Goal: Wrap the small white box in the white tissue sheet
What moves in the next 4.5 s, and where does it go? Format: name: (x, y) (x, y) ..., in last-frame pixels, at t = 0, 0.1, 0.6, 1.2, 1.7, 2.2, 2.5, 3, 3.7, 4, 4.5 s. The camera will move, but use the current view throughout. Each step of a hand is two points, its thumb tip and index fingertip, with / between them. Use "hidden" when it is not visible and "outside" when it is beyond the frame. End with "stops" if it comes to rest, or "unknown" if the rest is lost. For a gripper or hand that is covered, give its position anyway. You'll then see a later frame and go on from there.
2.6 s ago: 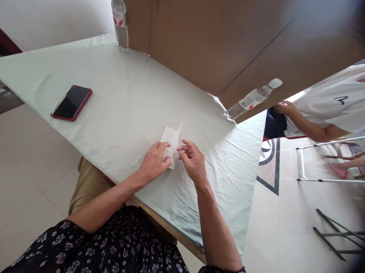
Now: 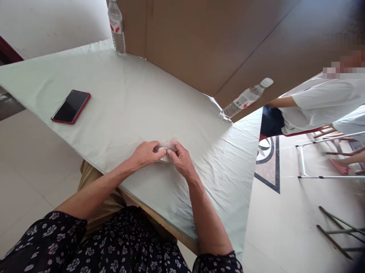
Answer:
white tissue sheet: (166, 149) (166, 146) (163, 142) (162, 143) (160, 146) (162, 146) (163, 145) stops
small white box with red print: hidden (166, 152) (162, 150) (162, 150) (160, 146) (163, 147) (164, 145) (164, 143) (165, 143) (163, 143) (162, 142)
left hand: (163, 151)/(156, 154) (162, 146)/(156, 151) (161, 147)/(164, 135) (163, 148)/(166, 137) (162, 141)/(163, 140) (162, 142)/(164, 141) (162, 142)/(163, 138) (160, 143)/(159, 130) (158, 149)/(160, 128) stops
right hand: (167, 152)/(165, 144) (164, 154)/(166, 139) (164, 143)/(165, 133) (163, 131)/(164, 124) (166, 141)/(162, 139) (166, 150)/(172, 132) (159, 151)/(164, 132) (166, 150)/(172, 129) (162, 151)/(169, 133) (161, 152)/(167, 134) (167, 142)/(164, 140)

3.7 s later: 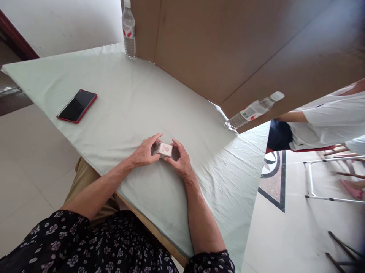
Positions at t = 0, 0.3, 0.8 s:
right hand: (162, 157)/(171, 139) (161, 158)/(168, 140) (168, 148)/(165, 146)

